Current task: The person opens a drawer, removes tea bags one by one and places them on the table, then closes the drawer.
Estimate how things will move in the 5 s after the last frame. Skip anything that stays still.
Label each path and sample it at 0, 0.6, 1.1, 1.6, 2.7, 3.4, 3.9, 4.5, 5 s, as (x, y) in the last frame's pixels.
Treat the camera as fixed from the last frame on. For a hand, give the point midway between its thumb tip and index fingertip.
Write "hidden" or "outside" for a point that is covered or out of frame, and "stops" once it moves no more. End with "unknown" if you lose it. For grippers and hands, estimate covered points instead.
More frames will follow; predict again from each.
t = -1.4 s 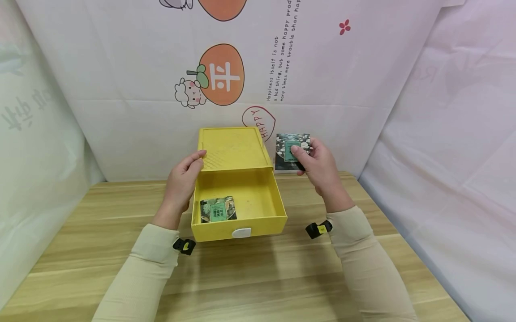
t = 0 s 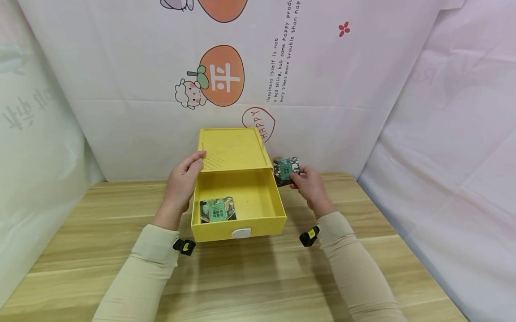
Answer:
dark green tea bag with white flowers: (287, 171) (284, 177) (283, 184) (284, 190) (284, 195) stops
right hand: (296, 173) (291, 181) (290, 189) (291, 199) (293, 205) (293, 205) (293, 204) (293, 201) (296, 181)

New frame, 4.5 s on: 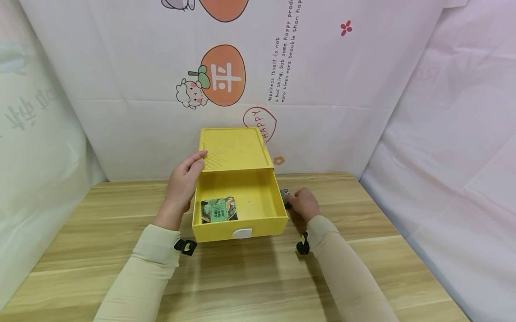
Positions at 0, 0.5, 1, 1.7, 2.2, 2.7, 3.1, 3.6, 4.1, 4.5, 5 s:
right hand: (295, 201) (297, 181) (296, 164) (267, 166) (247, 183) (237, 199) (236, 202) (234, 205) (234, 210) (231, 198) (230, 196)

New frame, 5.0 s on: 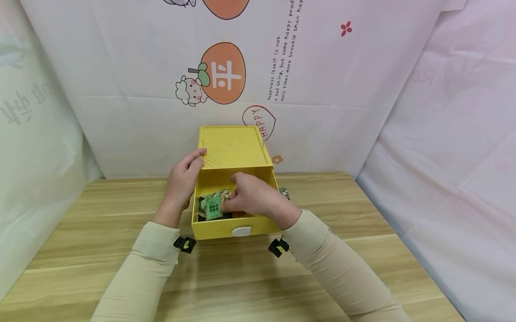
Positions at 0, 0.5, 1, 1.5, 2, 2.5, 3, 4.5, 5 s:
green tea bag with tan pattern: (214, 206) (214, 205) (217, 201) (220, 198) (226, 192) (234, 174) (250, 160) (300, 153) (300, 161)
right hand: (229, 194) (229, 193) (231, 201) (233, 196) (239, 188) (251, 173) (265, 160) (313, 149) (313, 159)

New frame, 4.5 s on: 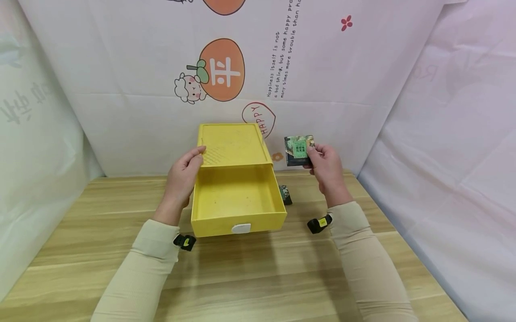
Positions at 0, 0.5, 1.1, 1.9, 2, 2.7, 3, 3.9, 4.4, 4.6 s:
green tea bag with tan pattern: (300, 150) (300, 158) (301, 170) (302, 185) (302, 185) (301, 193) stops
right hand: (313, 146) (314, 156) (313, 169) (316, 182) (316, 183) (315, 191) (314, 197) (316, 198) stops

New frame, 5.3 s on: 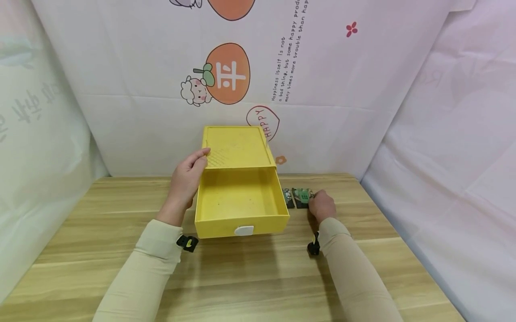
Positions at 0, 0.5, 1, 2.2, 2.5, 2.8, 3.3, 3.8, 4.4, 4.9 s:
right hand: (319, 199) (320, 197) (319, 193) (304, 162) (300, 159) (295, 159) (285, 168) (271, 184) (255, 206) (245, 222)

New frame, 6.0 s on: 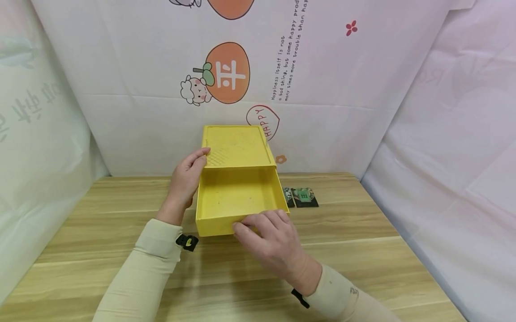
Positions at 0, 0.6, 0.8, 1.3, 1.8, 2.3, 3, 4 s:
yellow drawer with white handle: (242, 200) (242, 197) (242, 197) (242, 195) (242, 194) (242, 191) (241, 188) (240, 183)
right hand: (242, 227) (242, 223) (242, 221) (244, 217) (242, 214) (241, 209) (241, 204) (239, 191)

